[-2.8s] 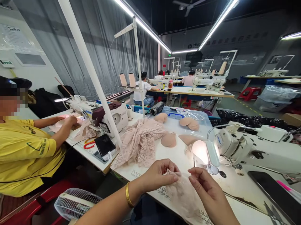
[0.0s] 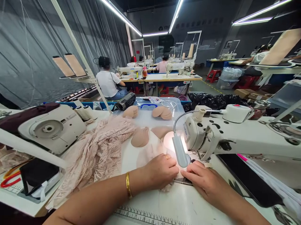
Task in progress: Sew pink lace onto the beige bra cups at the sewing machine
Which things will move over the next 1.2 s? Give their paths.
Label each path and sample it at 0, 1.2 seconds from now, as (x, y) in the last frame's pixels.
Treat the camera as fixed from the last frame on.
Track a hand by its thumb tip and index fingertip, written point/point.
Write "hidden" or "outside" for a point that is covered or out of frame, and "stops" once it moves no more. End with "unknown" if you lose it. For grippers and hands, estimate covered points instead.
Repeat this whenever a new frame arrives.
pink lace piece: (158, 156) (170, 171)
beige bra cup: (175, 167) (180, 173)
left hand: (172, 172)/(169, 176) (178, 167)/(173, 168)
right hand: (193, 175)/(182, 176) (191, 170)/(189, 176)

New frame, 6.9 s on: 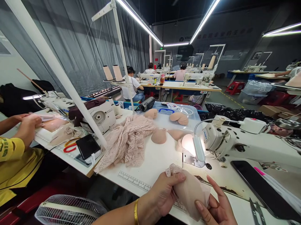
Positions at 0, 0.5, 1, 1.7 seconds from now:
pink lace piece: (181, 184) (188, 199) (189, 183) (191, 182)
beige bra cup: (192, 191) (197, 189) (195, 171) (195, 167)
left hand: (187, 174)/(187, 173) (182, 194)/(184, 202) (181, 173)/(183, 177) (182, 170)/(182, 171)

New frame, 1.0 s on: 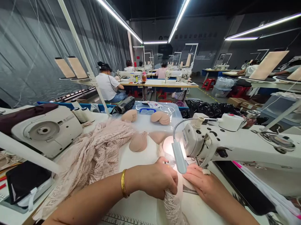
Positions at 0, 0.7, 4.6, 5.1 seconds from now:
pink lace piece: (173, 201) (175, 199) (169, 147) (165, 148)
beige bra cup: (179, 182) (179, 177) (161, 154) (152, 152)
left hand: (163, 190)/(166, 196) (164, 186)/(163, 190) (175, 204)/(180, 184) (174, 187)/(172, 179)
right hand: (193, 178)/(182, 179) (193, 176)/(184, 172) (191, 180)/(178, 173) (195, 178)/(181, 170)

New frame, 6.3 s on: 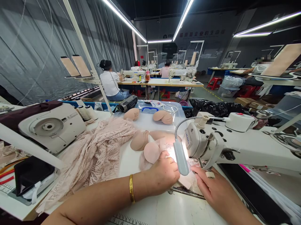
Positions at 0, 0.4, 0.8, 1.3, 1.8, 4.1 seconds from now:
pink lace piece: (166, 150) (166, 149) (166, 149) (165, 151) (166, 148) outside
beige bra cup: (152, 152) (152, 152) (152, 152) (153, 153) (152, 150) outside
right hand: (198, 175)/(189, 168) (199, 174)/(193, 173) (198, 173)/(193, 168) (196, 186)/(190, 190) (191, 180)/(185, 175) unknown

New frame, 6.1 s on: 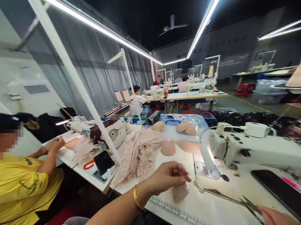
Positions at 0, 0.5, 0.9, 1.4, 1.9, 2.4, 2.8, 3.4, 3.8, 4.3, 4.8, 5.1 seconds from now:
pink lace piece: (180, 189) (196, 181) (191, 181) (198, 196) (195, 205) (190, 200) (192, 195) (195, 195) (208, 214) (199, 175) (199, 173) (197, 165)
beige bra cup: hidden hidden hidden hidden hidden (189, 144) (193, 145) (191, 159) (197, 196) (198, 168) (200, 171) (203, 168)
pink lace piece: hidden (181, 168) (158, 175) (152, 162) stops
black thread snips: hidden (201, 193) (234, 210) outside outside outside outside outside outside outside hidden hidden
left hand: (190, 182)/(186, 175) (202, 209)/(204, 177) (162, 160)/(165, 155) (187, 195)/(184, 192) (198, 184)/(191, 187) (194, 180)/(178, 187) (194, 147)/(192, 143) (180, 153)/(178, 149) (187, 189)/(184, 185) (187, 170)/(188, 172) (190, 169)/(192, 170) (198, 179)/(199, 182)

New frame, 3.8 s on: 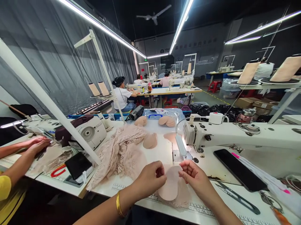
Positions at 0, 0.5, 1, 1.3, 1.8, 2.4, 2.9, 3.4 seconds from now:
pink lace piece: (180, 195) (174, 163) (176, 162) (174, 155) (172, 153) (175, 154) (181, 163) (181, 163)
beige bra cup: (170, 182) (172, 158) (176, 160) (178, 157) (177, 154) (179, 156) (182, 160) (181, 160)
left hand: (165, 178)/(162, 175) (165, 161)/(165, 162) (169, 159)/(170, 160) (175, 167)/(176, 170) (178, 165)/(178, 168) (179, 164)/(179, 166) (181, 157)/(181, 160) (179, 155)/(177, 158)
right hand: (179, 169)/(179, 168) (183, 170)/(180, 164) (190, 165)/(186, 173) (192, 166)/(183, 169) (191, 168)/(185, 174) (191, 167)/(183, 169) (193, 165)/(184, 166) (192, 163)/(190, 170)

